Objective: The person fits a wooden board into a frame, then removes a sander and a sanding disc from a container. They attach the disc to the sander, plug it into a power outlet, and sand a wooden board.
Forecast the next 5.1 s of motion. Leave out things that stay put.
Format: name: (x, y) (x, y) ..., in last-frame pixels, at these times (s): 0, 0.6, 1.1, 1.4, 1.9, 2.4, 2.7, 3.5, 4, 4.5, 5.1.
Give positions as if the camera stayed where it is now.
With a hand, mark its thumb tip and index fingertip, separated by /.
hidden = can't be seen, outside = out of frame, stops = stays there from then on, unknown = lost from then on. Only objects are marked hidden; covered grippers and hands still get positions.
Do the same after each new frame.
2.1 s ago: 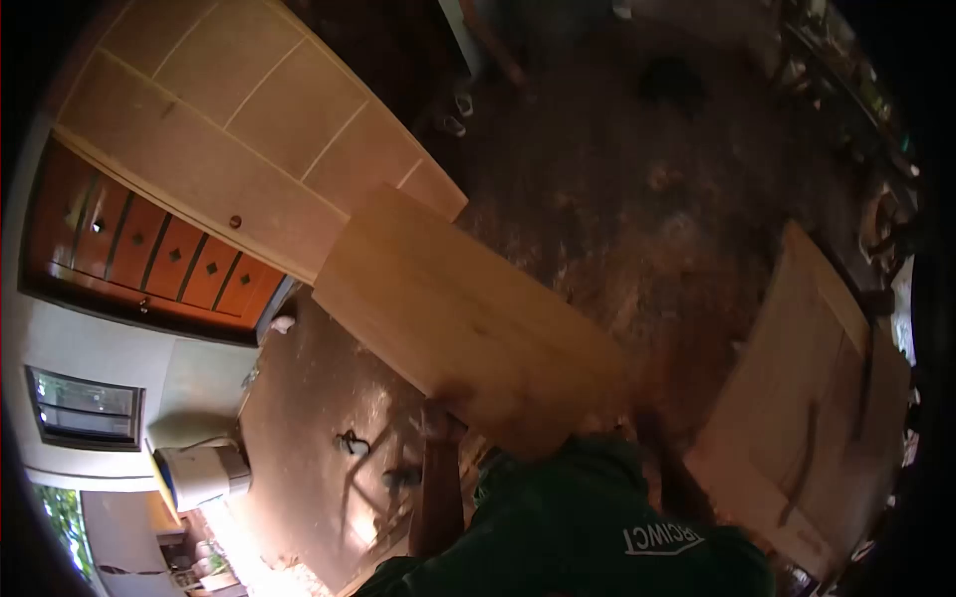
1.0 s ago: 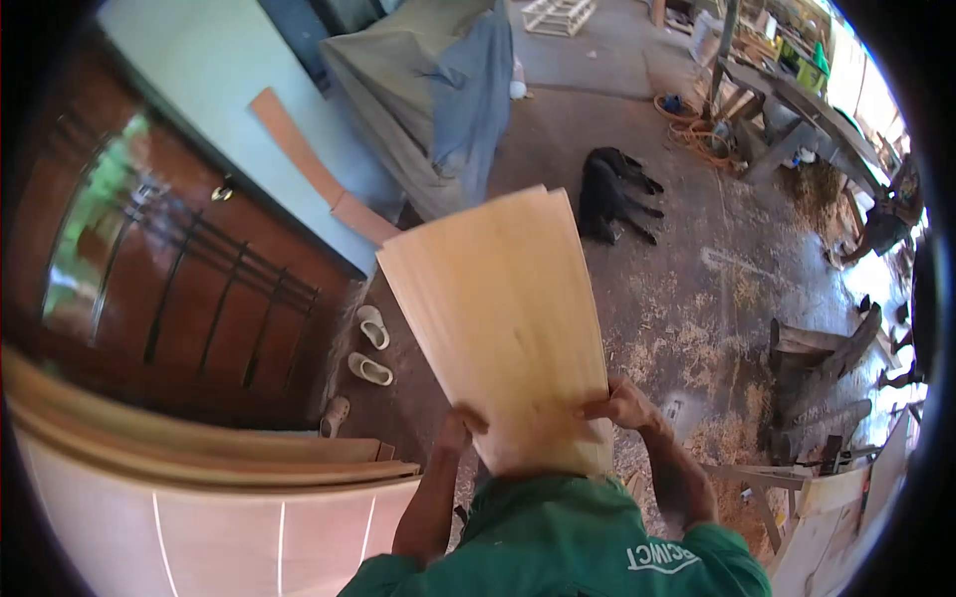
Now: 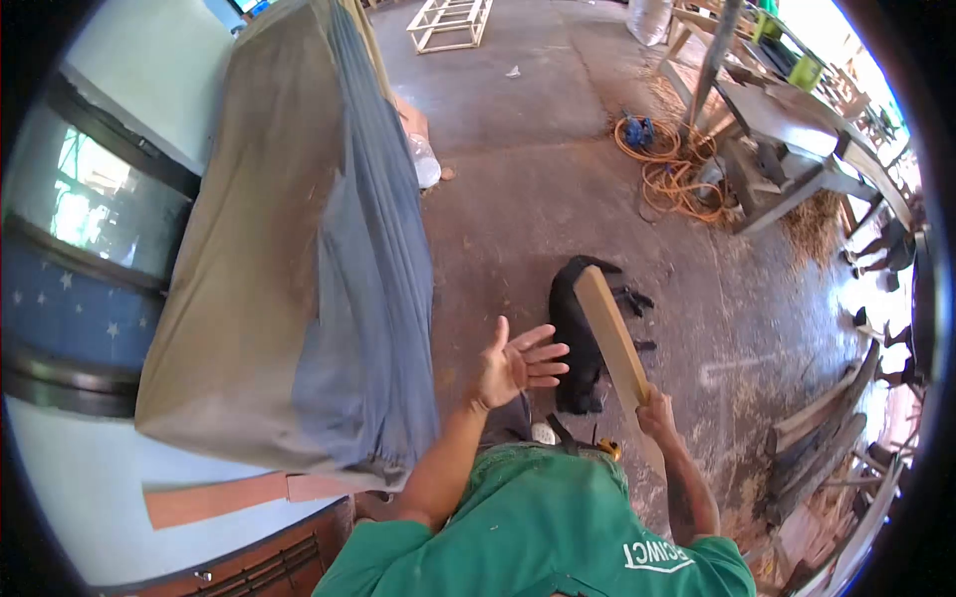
light wooden board: (615, 346) (624, 308) (569, 76) outside outside outside outside (447, 20) (448, 26) (446, 32) (446, 39)
left hand: (497, 322)/(552, 328) (489, 105)/(503, 116) (492, 36)/(499, 44) (476, 4)/(485, 17) outside outside outside (419, 23)/(411, 27) stops
right hand: (642, 403)/(642, 389) (632, 362)/(642, 367) (581, 72)/(582, 72) outside outside outside outside (441, 20)/(441, 22) (449, 23)/(447, 25) (447, 31)/(446, 31) (449, 36)/(447, 36)

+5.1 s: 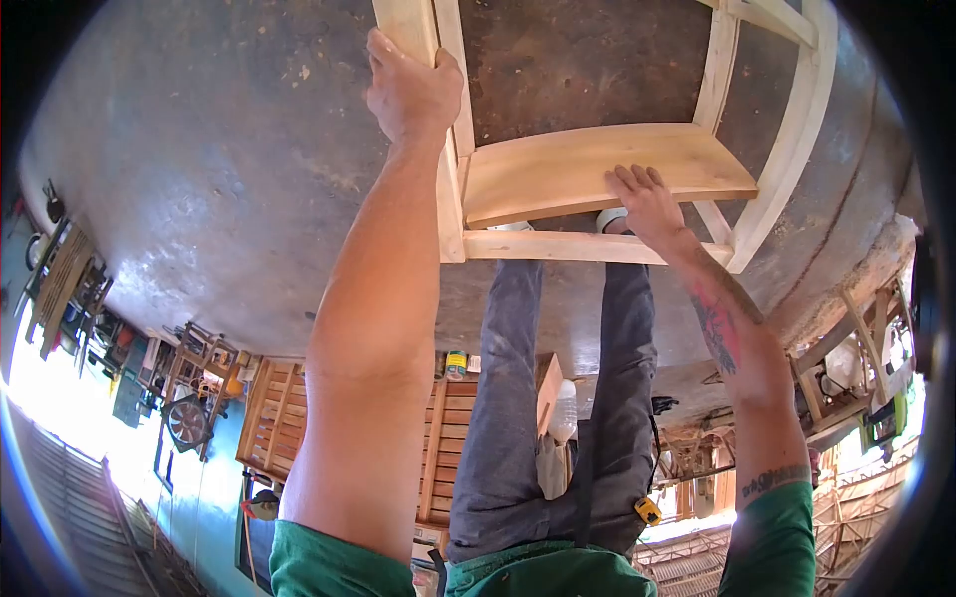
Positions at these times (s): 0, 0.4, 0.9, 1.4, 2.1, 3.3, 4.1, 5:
left hand: (440, 58)/(376, 42) (444, 58)/(382, 43) (449, 60)/(391, 44) (453, 56)/(393, 36) (457, 57)/(390, 41) (463, 51)/(392, 37) (455, 44)/(392, 25) (465, 51)/(401, 38)
right hand: (628, 210)/(612, 178) (618, 224)/(605, 175) (617, 193)/(600, 170) (609, 198)/(603, 171) (600, 201)/(591, 175) (629, 79)/(638, 81) (660, 135)/(669, 130) (662, 167)/(676, 155)

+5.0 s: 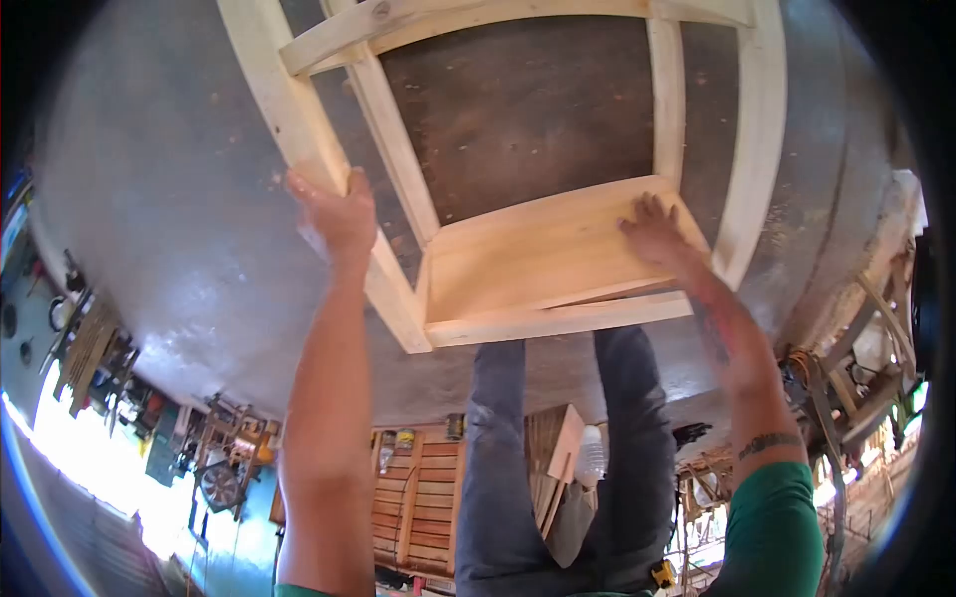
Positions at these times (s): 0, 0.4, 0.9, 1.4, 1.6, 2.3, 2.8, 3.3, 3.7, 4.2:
right hand: (622, 222)/(640, 201) (656, 231)/(680, 218) (668, 207)/(672, 204) (678, 198)/(680, 202) (679, 196)/(677, 200) (618, 154)/(622, 147) (652, 201)/(674, 196) (670, 194)/(682, 199) (682, 195)/(689, 200) (651, 233)/(650, 219)

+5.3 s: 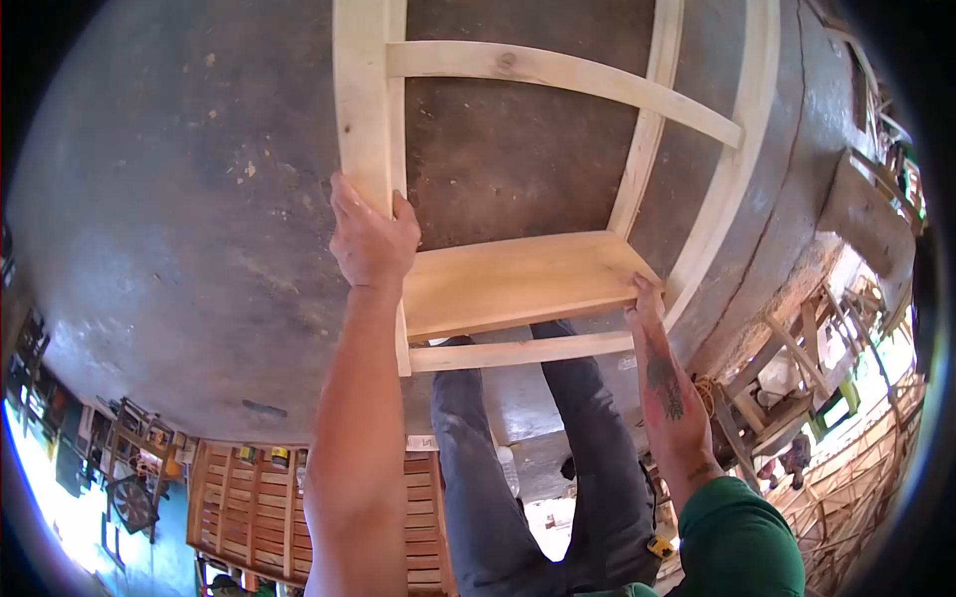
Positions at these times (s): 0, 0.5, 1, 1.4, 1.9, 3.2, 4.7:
light wooden board: (526, 282) (522, 276) (533, 261) (513, 259) (531, 265) (523, 261) (500, 197)
left hand: (392, 192)/(329, 172) (389, 194)/(321, 175) (448, 288)/(429, 244) (415, 319)/(401, 293) (425, 312)/(419, 293) (362, 301)/(340, 297) (368, 305)/(363, 303)
right hand: (630, 271)/(623, 270) (625, 261)/(620, 264) (616, 293)/(621, 283) (616, 293)/(620, 283) (622, 275)/(631, 277) (512, 298)/(528, 269) (488, 159)/(515, 131)

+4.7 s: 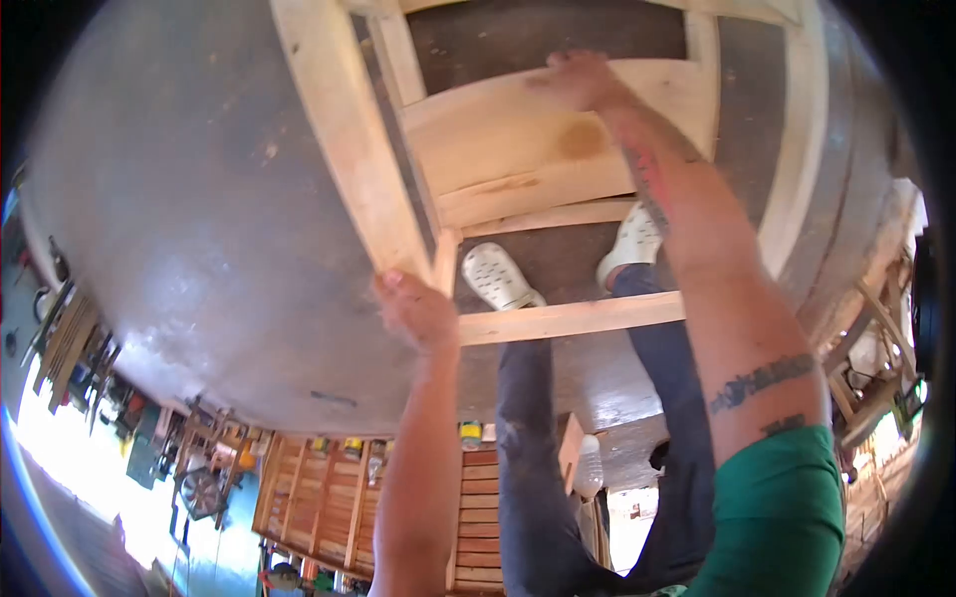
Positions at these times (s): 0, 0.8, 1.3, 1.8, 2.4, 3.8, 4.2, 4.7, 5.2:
light wooden board: (553, 142) (597, 159) (797, 517) (727, 518) hidden hidden hidden hidden hidden
left hand: (391, 272)/(391, 272) (392, 272)/(388, 266) (411, 313)/(399, 294) (546, 475)/(529, 453) unknown
right hand: (527, 96)/(553, 65) (502, 108)/(546, 93) (839, 506)/(834, 486) (739, 522)/(731, 520) unknown

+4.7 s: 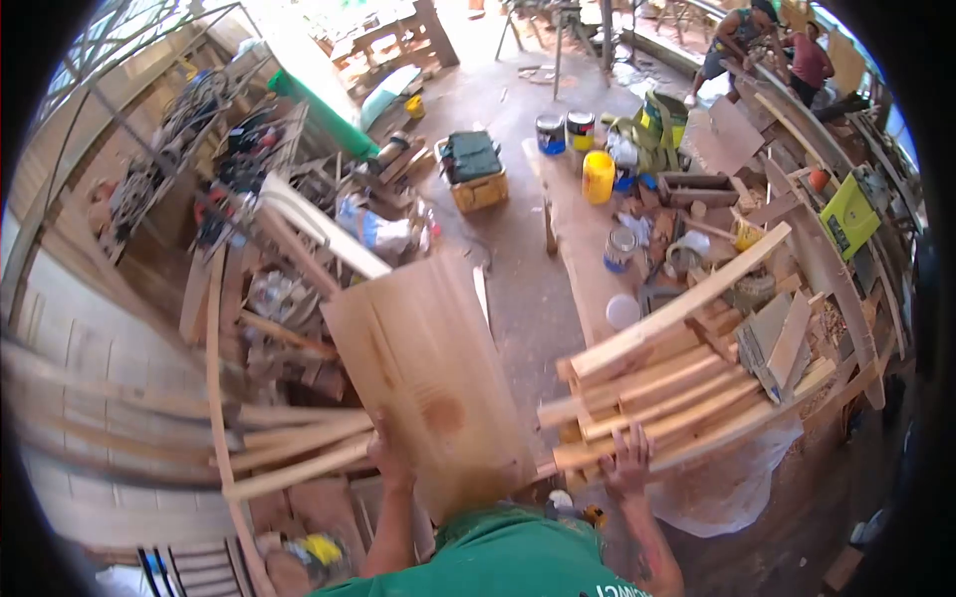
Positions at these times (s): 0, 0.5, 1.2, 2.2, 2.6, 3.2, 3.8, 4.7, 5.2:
light wooden board: (430, 381) (404, 261) (412, 130) (379, 135) (397, 131) (506, 112) (549, 96) (542, 102) (540, 103)
left hand: (382, 414)/(402, 423) (358, 265)/(374, 283) (375, 132)/(394, 134) (399, 134)/(405, 133) (425, 126)/(433, 122) (515, 105)/(518, 98) (553, 107)/(570, 102) (546, 107)/(563, 101) (545, 109)/(562, 102)
right hand: (604, 456)/(619, 434) (615, 459)/(627, 447) (556, 307)/(569, 316) (490, 85)/(498, 88) (536, 73)/(541, 75) (490, 65)/(489, 67) (458, 153)/(449, 162) (468, 154)/(450, 161) (455, 164)/(459, 163)

